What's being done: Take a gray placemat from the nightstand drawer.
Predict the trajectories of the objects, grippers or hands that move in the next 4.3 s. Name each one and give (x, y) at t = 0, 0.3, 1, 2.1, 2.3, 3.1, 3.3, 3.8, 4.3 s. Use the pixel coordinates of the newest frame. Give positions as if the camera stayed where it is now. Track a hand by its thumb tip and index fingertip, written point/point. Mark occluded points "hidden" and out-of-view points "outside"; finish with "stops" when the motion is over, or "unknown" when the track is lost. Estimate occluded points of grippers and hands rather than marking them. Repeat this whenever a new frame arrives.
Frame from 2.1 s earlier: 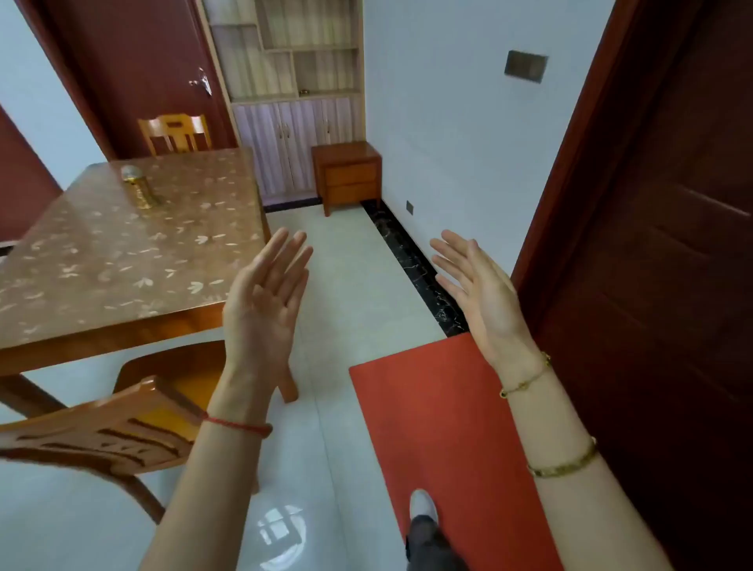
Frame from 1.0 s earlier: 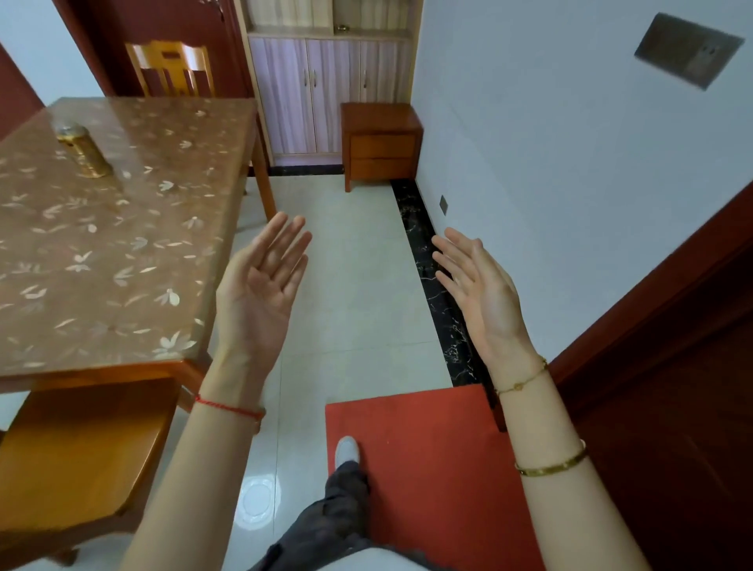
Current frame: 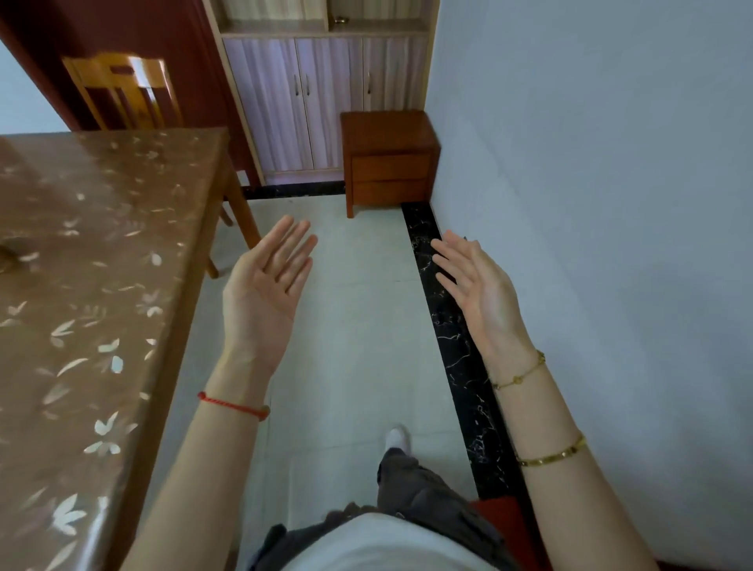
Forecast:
left hand: (268, 241)/(292, 218) (318, 153)/(332, 139) (330, 71)/(338, 64) (370, 40)/(375, 40) (373, 48)/(377, 49) (380, 128)/(383, 129) (379, 146)/(381, 151) (381, 155)/(381, 160) (383, 161)/(383, 166)
right hand: (470, 241)/(443, 234) (477, 154)/(454, 156) (430, 75)/(416, 81) (429, 47)/(420, 54) (426, 55)/(417, 63) (405, 131)/(401, 137) (403, 146)/(400, 153) (400, 155)/(400, 159) (404, 160)/(402, 165)

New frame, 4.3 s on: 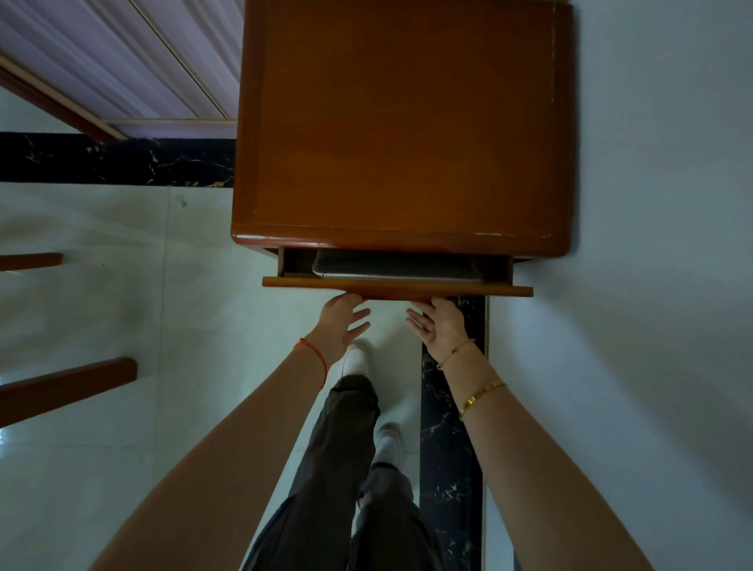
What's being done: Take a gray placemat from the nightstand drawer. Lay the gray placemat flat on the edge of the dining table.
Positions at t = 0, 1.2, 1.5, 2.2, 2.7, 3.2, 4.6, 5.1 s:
wooden nightstand drawer: (397, 286) (395, 355) stops
gray square placemat: (394, 264) (394, 264) (403, 292) (394, 298) (396, 389) outside hidden hidden
left hand: (360, 299)/(362, 297) (321, 303)/(327, 308) (331, 307)/(329, 312) (317, 316)/(305, 301) (298, 376)/(303, 348) (225, 537)/(226, 476) unknown
right hand: (432, 294)/(423, 292) (474, 314)/(464, 329) (467, 317)/(461, 327) (472, 317)/(475, 319) (483, 366)/(483, 361) (497, 485)/(498, 458) unknown

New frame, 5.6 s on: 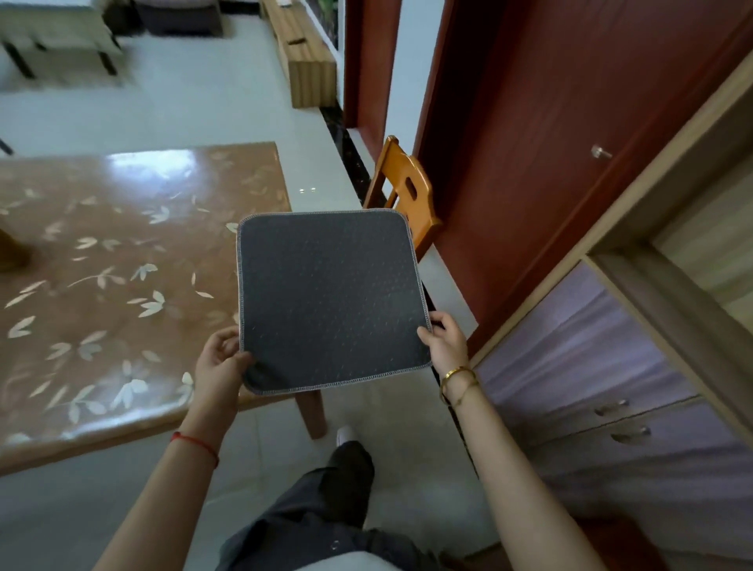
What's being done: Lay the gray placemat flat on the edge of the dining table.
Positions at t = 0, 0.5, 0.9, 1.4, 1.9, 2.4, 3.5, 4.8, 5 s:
gray square placemat: (332, 299) (275, 249) (255, 241) (249, 234) (228, 243) stops
left hand: (252, 362)/(248, 334) (234, 310)/(222, 288) (244, 299)/(223, 287) (276, 274)/(256, 271) (258, 270)/(237, 272) (259, 271)/(234, 281) (179, 262)/(145, 265) (202, 261)/(169, 266) (214, 267)/(180, 276)
right hand: (420, 333)/(421, 320) (354, 239)/(352, 232) (321, 213)/(317, 208) (293, 191)/(285, 187) (266, 195)/(254, 198) (259, 202)/(244, 199) (186, 218)/(168, 220) (202, 216)/(185, 214) (217, 208)/(201, 205)

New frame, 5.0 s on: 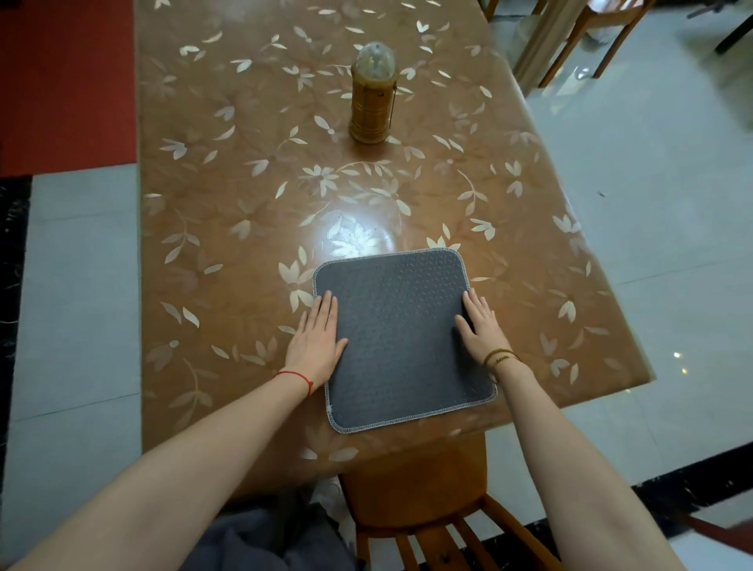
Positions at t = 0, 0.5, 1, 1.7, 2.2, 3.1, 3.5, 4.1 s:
left hand: (346, 333)/(330, 295) (349, 395)/(332, 347) (357, 426)/(335, 375) (340, 414)/(328, 378) (336, 422)/(332, 381) (349, 307)/(346, 269) (341, 303)/(339, 267) (358, 384)/(347, 334)
right hand: (458, 316)/(466, 292) (466, 366)/(475, 332) (479, 406)/(496, 376) (493, 385)/(495, 377) (494, 384)/(497, 385) (431, 282)/(435, 259) (440, 278)/(446, 259) (478, 355)/(487, 325)

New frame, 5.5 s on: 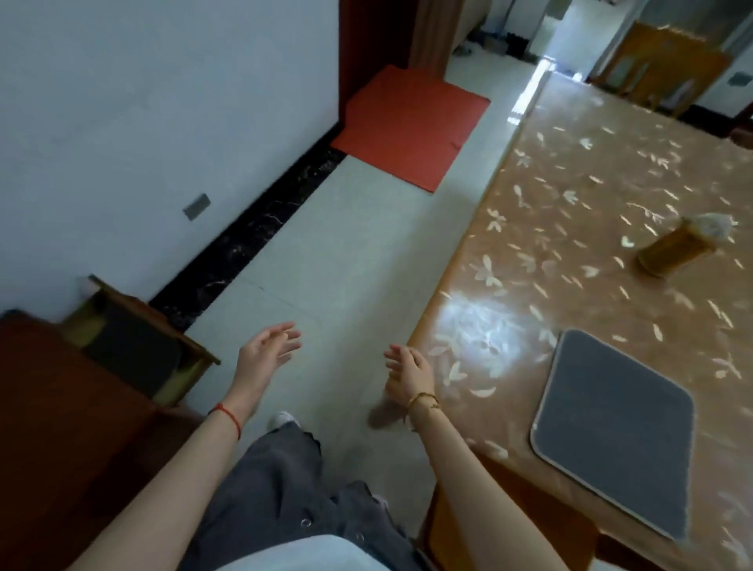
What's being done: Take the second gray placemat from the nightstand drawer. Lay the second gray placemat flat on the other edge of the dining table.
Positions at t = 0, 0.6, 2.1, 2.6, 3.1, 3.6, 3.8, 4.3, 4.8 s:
gray square placemat: (132, 348) (132, 348) (132, 348) (132, 348) (135, 344) (126, 331) (124, 322) (127, 317) (128, 409)
left hand: (283, 337)/(295, 330) (87, 351)/(102, 341) (102, 347)/(115, 351) (142, 362)/(151, 365) (157, 361)/(170, 376) (154, 348)/(149, 356) (154, 338)/(151, 350) (180, 328)/(169, 348) (227, 395)/(205, 427)
right hand: (400, 352)/(386, 353) (206, 280)/(196, 294) (54, 289)/(71, 295) (89, 313)/(97, 313) (108, 325)/(111, 320) (94, 313)/(96, 313) (94, 295)/(99, 293) (96, 284)/(97, 283) (68, 369)/(56, 383)

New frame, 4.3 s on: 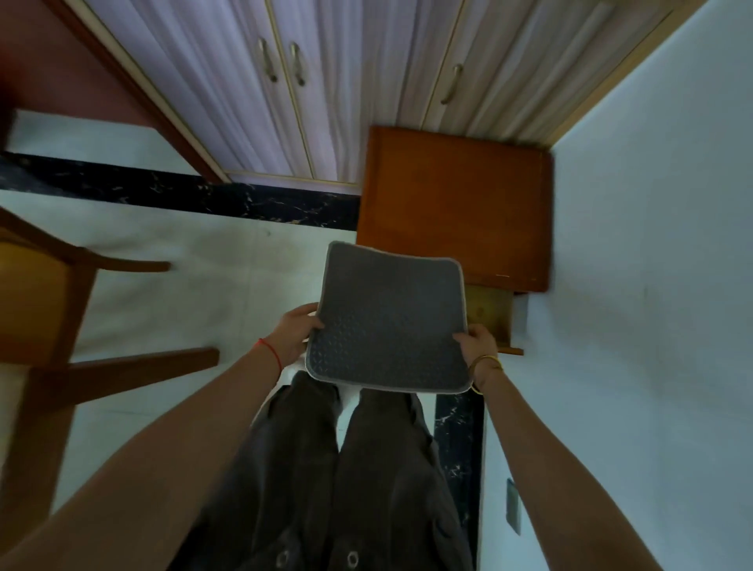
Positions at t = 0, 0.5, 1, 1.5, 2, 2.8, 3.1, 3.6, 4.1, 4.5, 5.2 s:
gray square placemat: (391, 319) (218, 220) outside outside outside outside outside outside outside outside outside
left hand: (319, 332)/(328, 309) (110, 273)/(124, 235) outside outside outside outside outside outside outside outside outside
right hand: (454, 337)/(456, 338) (322, 231)/(326, 217) (77, 53)/(69, 34) outside outside outside outside outside outside outside outside

